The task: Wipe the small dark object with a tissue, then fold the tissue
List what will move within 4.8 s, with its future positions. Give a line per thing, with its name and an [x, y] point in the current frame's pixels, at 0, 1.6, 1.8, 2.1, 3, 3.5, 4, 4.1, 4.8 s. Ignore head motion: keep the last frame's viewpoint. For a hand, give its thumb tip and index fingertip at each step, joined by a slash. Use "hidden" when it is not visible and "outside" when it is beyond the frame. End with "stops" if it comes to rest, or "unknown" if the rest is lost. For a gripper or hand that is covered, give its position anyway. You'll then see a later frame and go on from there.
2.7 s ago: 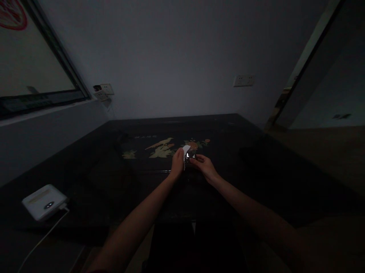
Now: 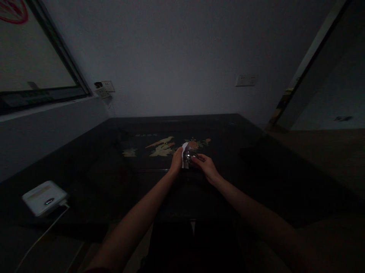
left hand: [183, 147]/[186, 149] [188, 150]/[191, 150] [184, 148]/[187, 150] [184, 147]/[187, 150] [182, 146]/[186, 150] [190, 151]/[192, 149] [186, 148]/[188, 151] stops

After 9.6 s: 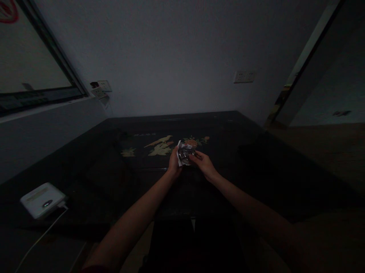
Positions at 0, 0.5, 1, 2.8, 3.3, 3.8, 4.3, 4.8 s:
white tissue: [181, 154] [185, 152] [182, 156] [184, 152] [182, 155] [183, 153] [183, 151] [188, 151]

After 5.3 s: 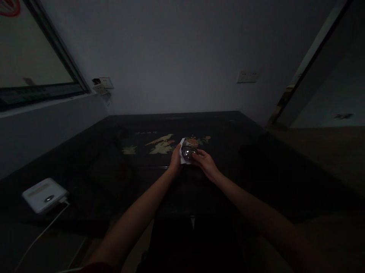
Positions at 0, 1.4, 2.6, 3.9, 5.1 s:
small shiny dark object: [189, 152] [191, 153] [187, 154] [192, 153] [205, 157]
white tissue: [183, 152] [185, 150] [184, 153] [183, 149] [201, 152]
left hand: [181, 143]/[186, 145] [183, 145]/[187, 146] [183, 144]/[188, 146] [183, 146]/[185, 145] [198, 160]/[204, 149]
right hand: [192, 154]/[193, 150] [190, 157]/[194, 151] [193, 154]/[194, 153] [199, 149]/[197, 150] [210, 145]/[203, 145]

